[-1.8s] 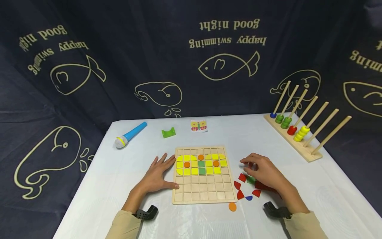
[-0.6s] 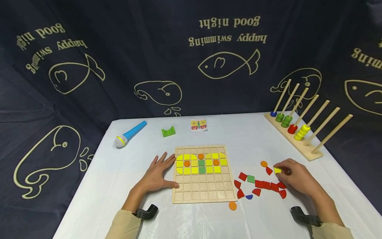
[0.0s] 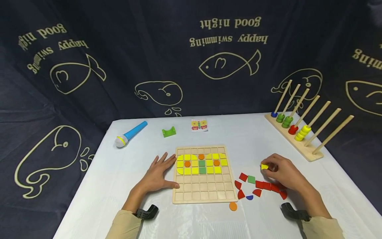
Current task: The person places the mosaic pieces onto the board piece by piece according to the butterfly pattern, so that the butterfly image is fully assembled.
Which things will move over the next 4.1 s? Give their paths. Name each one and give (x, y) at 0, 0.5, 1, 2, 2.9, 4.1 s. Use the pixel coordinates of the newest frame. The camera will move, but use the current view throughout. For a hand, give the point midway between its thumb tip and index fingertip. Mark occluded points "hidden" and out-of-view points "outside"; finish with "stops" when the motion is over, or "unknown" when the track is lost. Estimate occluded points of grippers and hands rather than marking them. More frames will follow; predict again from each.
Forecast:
yellow quarter-circle tile: (264, 167) (243, 168) (228, 170) (225, 169) (230, 171) (230, 171)
red quarter-circle tile: (241, 195) (241, 195) (241, 195) (241, 195) hidden (237, 176)
blue semicircle tile: (249, 198) (249, 198) (249, 198) (249, 198) hidden (256, 191)
red quarter-circle tile: (238, 185) (238, 185) (238, 185) (238, 185) (238, 185) (242, 171)
right hand: (264, 170) (243, 171) (227, 172) (227, 176) (234, 211) (255, 186)

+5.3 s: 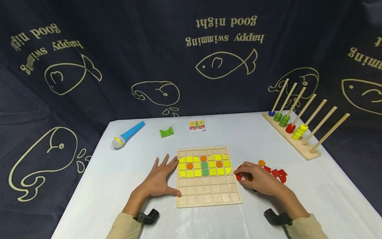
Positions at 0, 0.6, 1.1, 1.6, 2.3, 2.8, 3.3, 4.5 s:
red quarter-circle tile: (239, 177) (238, 172) (217, 175) (210, 180) (198, 179) (186, 182) stops
right hand: (239, 179) (239, 175) (219, 177) (208, 181) (198, 181) (186, 184) (183, 184) (222, 176)

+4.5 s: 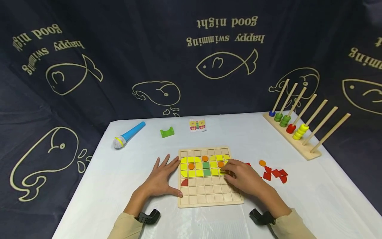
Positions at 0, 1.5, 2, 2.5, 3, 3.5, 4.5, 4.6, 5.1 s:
red square tile: (248, 164) (240, 166) (221, 172) (202, 179) (192, 182) stops
right hand: (223, 176) (241, 171) (222, 174) (203, 181) (193, 184) (196, 183) (241, 170) (246, 169) (264, 171)

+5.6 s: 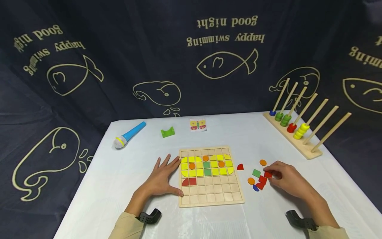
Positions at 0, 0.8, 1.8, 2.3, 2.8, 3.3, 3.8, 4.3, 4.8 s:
red square tile: (268, 175) (237, 174) (209, 179) (201, 181) stops
right hand: (267, 176) (237, 176) (209, 181) (201, 182) (204, 182) (226, 177) (248, 175) (256, 174) (253, 172)

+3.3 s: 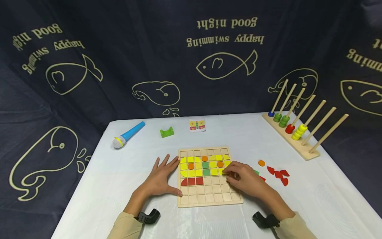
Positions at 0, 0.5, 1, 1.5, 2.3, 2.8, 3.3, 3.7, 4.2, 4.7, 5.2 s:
green square tile: (257, 172) (257, 172) (254, 173) (251, 171) (225, 173) (214, 179) (207, 180) stops
right hand: (225, 178) (247, 176) (255, 175) (252, 172) (225, 175) (214, 181) (207, 183) (207, 183) (214, 181) (236, 176) (245, 174)

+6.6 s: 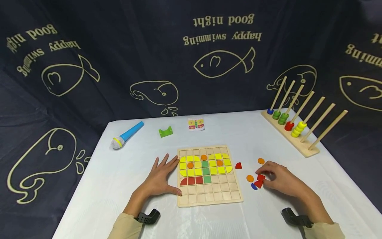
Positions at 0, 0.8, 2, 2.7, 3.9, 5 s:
red square tile: (261, 178) (251, 173) (223, 177) (215, 179) stops
right hand: (261, 179) (253, 176) (225, 179) (215, 181) (267, 170) (277, 173)

